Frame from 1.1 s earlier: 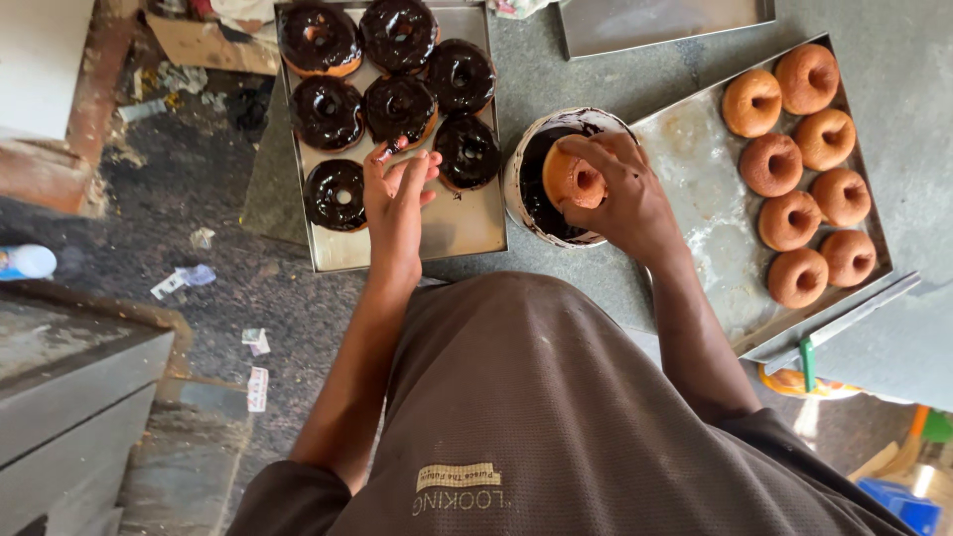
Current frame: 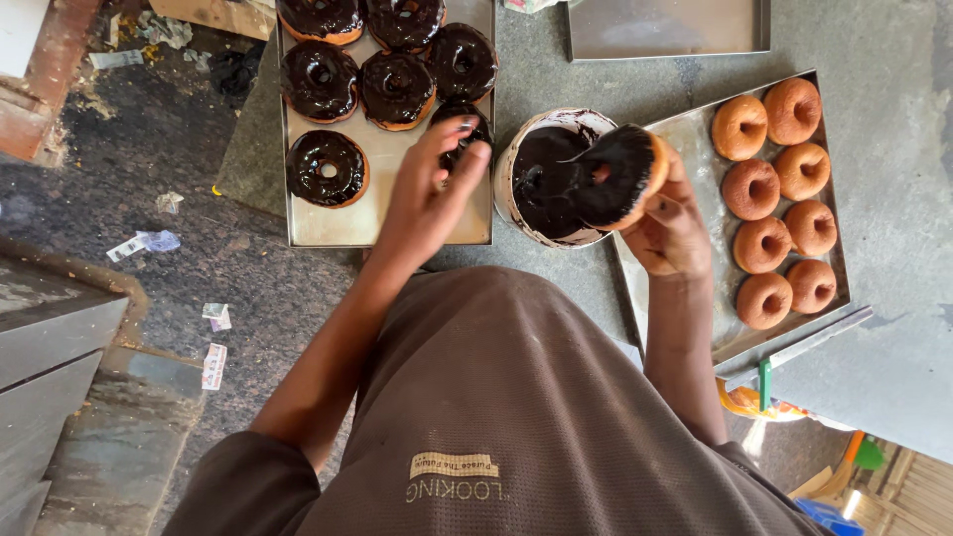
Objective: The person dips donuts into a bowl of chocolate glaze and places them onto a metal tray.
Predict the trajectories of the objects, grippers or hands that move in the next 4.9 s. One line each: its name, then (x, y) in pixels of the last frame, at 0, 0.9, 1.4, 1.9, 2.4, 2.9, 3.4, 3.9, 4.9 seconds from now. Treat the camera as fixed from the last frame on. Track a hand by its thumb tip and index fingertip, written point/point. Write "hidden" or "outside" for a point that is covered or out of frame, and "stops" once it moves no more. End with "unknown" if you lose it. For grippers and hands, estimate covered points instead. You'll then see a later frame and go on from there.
ring donut: (616, 177) (651, 170) (694, 170) (584, 178) (557, 186) (633, 167) (639, 168) (630, 170) (691, 171)
left hand: (477, 154)/(470, 119) (600, 220)/(578, 147) (510, 260)/(524, 193) (515, 210)/(488, 183) (499, 191)/(478, 139) (634, 249)/(640, 141) (642, 233)/(639, 120) (609, 203)/(585, 127) (597, 257)/(598, 148)
right hand: (646, 201)/(644, 138) (693, 199)/(662, 139) (764, 193)/(685, 131) (589, 192)/(600, 137) (556, 200)/(561, 151) (664, 186)/(657, 133) (669, 189)/(659, 122) (664, 190)/(657, 130) (750, 217)/(699, 145)

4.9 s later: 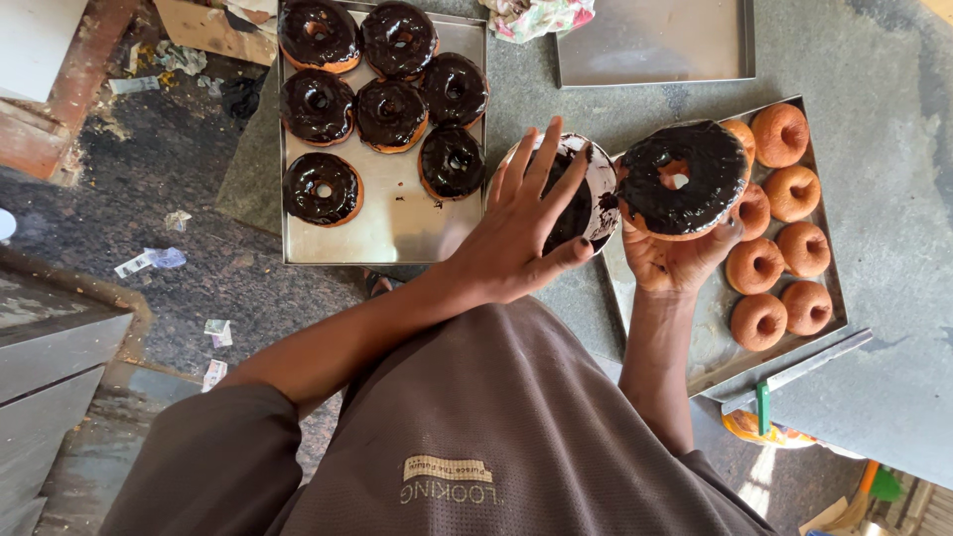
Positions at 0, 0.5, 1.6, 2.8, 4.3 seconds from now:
ring donut: (681, 179) (675, 179) (667, 184) (665, 206) (578, 180)
left hand: (589, 255)/(591, 153) (584, 246)/(587, 147) (629, 271)/(641, 148) (633, 248)/(658, 157) (445, 197)/(427, 150)
right hand: (737, 222)/(689, 155) (732, 208)/(679, 157) (715, 212)/(667, 152) (717, 227)/(676, 161) (624, 195)/(585, 166)

